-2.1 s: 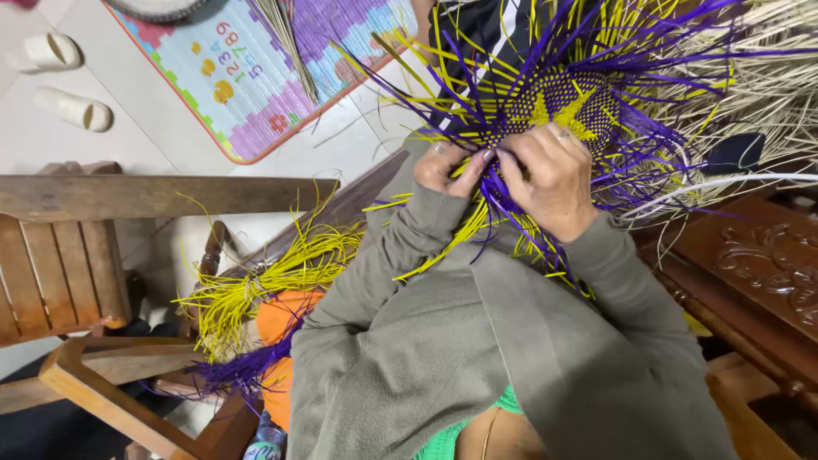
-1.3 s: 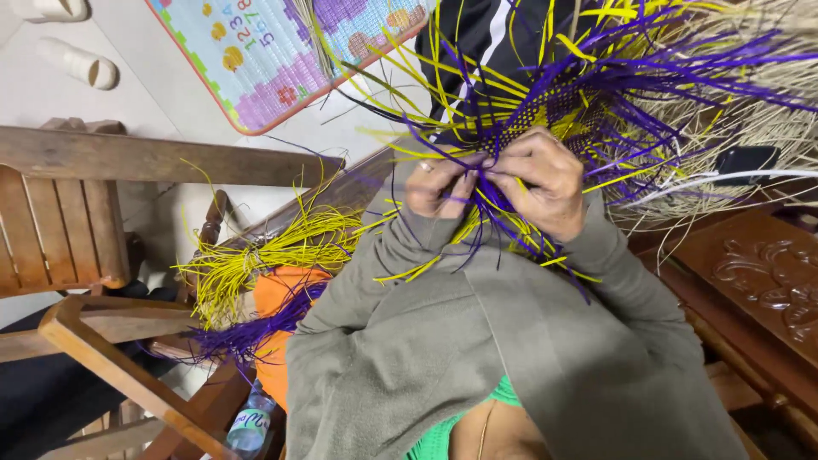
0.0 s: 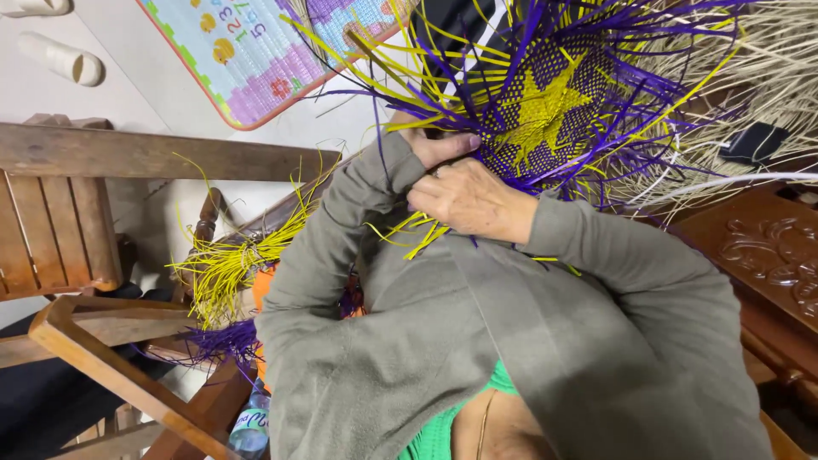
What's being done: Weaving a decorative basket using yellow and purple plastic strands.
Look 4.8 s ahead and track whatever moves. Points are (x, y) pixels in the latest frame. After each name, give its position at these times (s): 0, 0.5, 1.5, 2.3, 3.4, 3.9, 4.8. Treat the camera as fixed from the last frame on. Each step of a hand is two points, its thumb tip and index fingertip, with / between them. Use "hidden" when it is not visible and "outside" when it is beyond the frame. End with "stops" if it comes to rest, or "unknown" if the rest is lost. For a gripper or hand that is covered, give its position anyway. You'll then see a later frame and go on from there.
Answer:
yellow and purple woven basket with star pattern: (544, 109) (541, 93) (542, 93) (541, 93) (542, 92) (544, 88) (544, 98)
left hand: (473, 144)/(466, 121) (448, 131)/(467, 111) (457, 138)/(458, 138) (451, 129)/(453, 135) (446, 134)/(444, 126) (459, 133)/(458, 131) (459, 129)/(450, 123)
right hand: (429, 206)/(428, 201) (494, 138)/(484, 120) (463, 131)/(466, 115) (472, 140)/(468, 127) (464, 130)/(467, 120) (473, 127)/(465, 116) (480, 126)/(471, 116)

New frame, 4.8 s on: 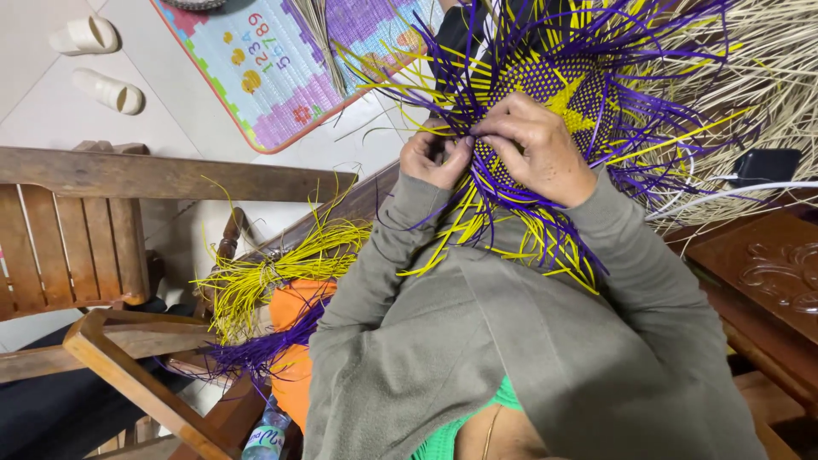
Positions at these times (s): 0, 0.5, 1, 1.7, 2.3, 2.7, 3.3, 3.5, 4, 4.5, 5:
left hand: (470, 142)/(461, 135) (462, 139)/(461, 132) (474, 148)/(462, 151) (465, 150)/(458, 153) (466, 160)/(463, 154) (473, 148)/(470, 145) (463, 149)/(473, 145) (463, 155)/(469, 149) (468, 155)/(467, 158) (466, 151)/(473, 150) (476, 155)/(474, 155)
right hand: (489, 138)/(480, 129) (483, 140)/(486, 130) (517, 184)/(510, 187) (466, 181)/(472, 169) (449, 223)/(441, 211) (445, 219)/(442, 211) (495, 163)/(485, 149) (488, 159)/(492, 149) (489, 151)/(494, 138) (494, 157)/(493, 147) (490, 143)/(480, 138)

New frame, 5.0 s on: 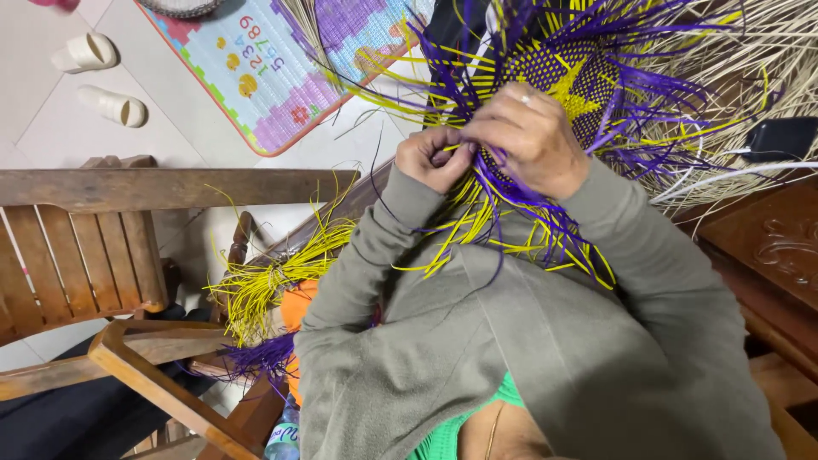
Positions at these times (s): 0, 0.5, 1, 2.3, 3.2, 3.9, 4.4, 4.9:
yellow and purple woven basket with star pattern: (557, 97) (554, 96) (553, 97) (546, 115) (555, 110) (550, 119) (547, 118) (544, 111)
left hand: (470, 149)/(469, 148) (467, 147)/(464, 144) (470, 140)/(462, 147) (472, 145)/(461, 155) (471, 162)/(471, 159) (465, 144)/(461, 157) (452, 156)/(455, 137) (449, 145)/(448, 138)
right hand: (480, 137)/(469, 132) (476, 137)/(475, 122) (476, 132)/(471, 117) (498, 219)/(506, 220) (508, 144)/(512, 131) (440, 212)/(441, 204) (435, 217)/(427, 205) (466, 193)/(457, 176)

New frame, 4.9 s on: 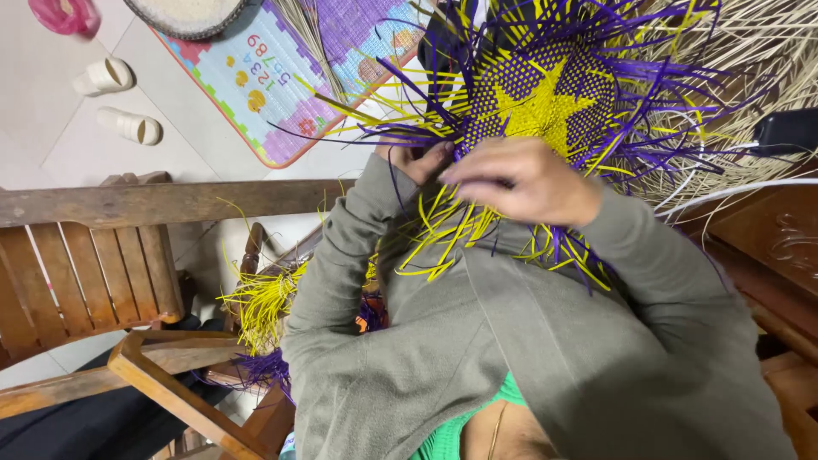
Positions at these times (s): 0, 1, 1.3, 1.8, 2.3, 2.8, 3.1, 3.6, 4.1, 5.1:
yellow and purple woven basket with star pattern: (539, 112) (551, 101) (549, 99) (549, 99) (549, 98) (544, 100) (547, 99) (548, 103) (548, 100) (532, 99)
left hand: (448, 150)/(447, 142) (458, 152)/(456, 152) (448, 148)/(457, 136) (454, 143)/(457, 140) (462, 145)/(461, 152) (457, 142)/(457, 131) (458, 141)/(459, 136) (465, 143)/(460, 147) (458, 139)/(451, 135) (453, 137)/(455, 141)
right hand: (464, 196)/(454, 180) (471, 143)/(462, 132) (468, 143)/(465, 130) (468, 142)/(465, 129) (484, 159)/(473, 146) (471, 139)/(470, 128) (474, 150)/(476, 140) (474, 133)/(470, 122) (474, 134)/(472, 122) (475, 251)/(490, 233)

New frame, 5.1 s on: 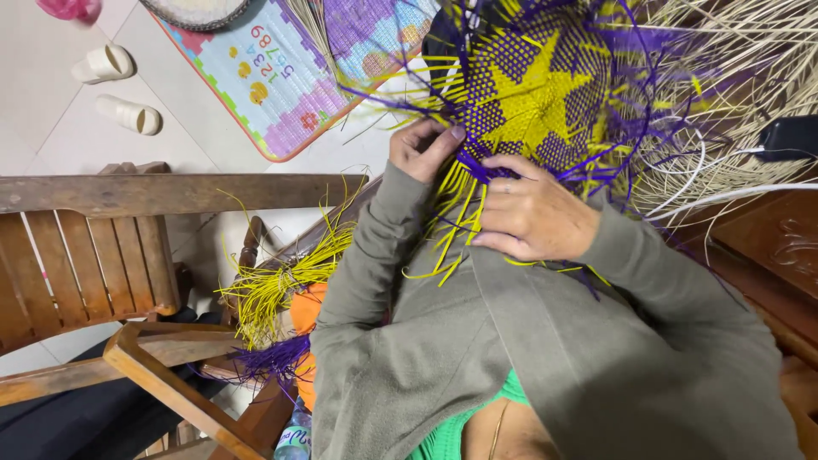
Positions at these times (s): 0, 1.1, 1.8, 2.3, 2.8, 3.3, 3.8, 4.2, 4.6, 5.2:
yellow and purple woven basket with star pattern: (537, 97) (548, 86) (547, 94) (542, 93) (551, 80) stops
left hand: (457, 134)/(458, 138) (475, 154)/(477, 143) (474, 147)/(469, 146) (460, 150)/(460, 142) (461, 154)/(461, 139) (461, 152)/(464, 143) (461, 144)/(458, 138) (462, 144)/(465, 137) (467, 142)/(473, 138) (466, 136)/(461, 131)
right hand: (477, 249)/(492, 231) (485, 159)/(494, 152) (442, 231)/(434, 225) (470, 263)/(452, 257) (492, 153)/(480, 141) (484, 143)/(472, 134) (490, 140)/(471, 131) (491, 145)/(475, 130) (506, 155)/(488, 140) (483, 135)/(475, 121)

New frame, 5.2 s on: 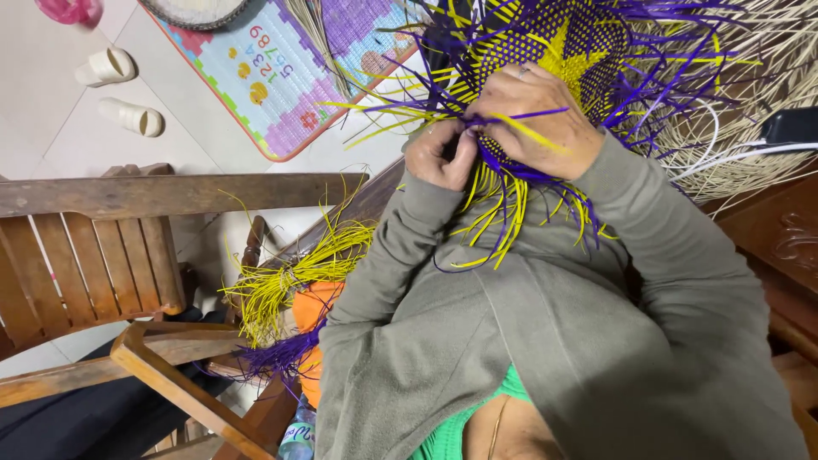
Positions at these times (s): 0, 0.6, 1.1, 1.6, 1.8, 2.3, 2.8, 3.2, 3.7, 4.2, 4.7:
yellow and purple woven basket with star pattern: (555, 74) (556, 74) (554, 75) (557, 78) (557, 83) (548, 93) (560, 68) (557, 68) (537, 70) (531, 91) (539, 94)
left hand: (469, 133)/(465, 128) (480, 129)/(473, 129) (473, 129)/(470, 119) (476, 126)/(472, 131) (479, 137)/(473, 139) (480, 135)/(477, 121) (487, 131)/(481, 122) (490, 130)/(484, 119) (479, 134)/(473, 122) (473, 119)/(478, 117) (478, 130)/(478, 114)
right hand: (487, 132)/(478, 117) (488, 128)/(476, 115) (481, 132)/(482, 115) (497, 155)/(508, 140) (484, 184)/(485, 155) (703, 181)/(718, 179) (496, 153)/(500, 141) (498, 131)/(500, 117) (492, 123)/(489, 110) (456, 200)/(448, 192) (453, 194)/(446, 187)

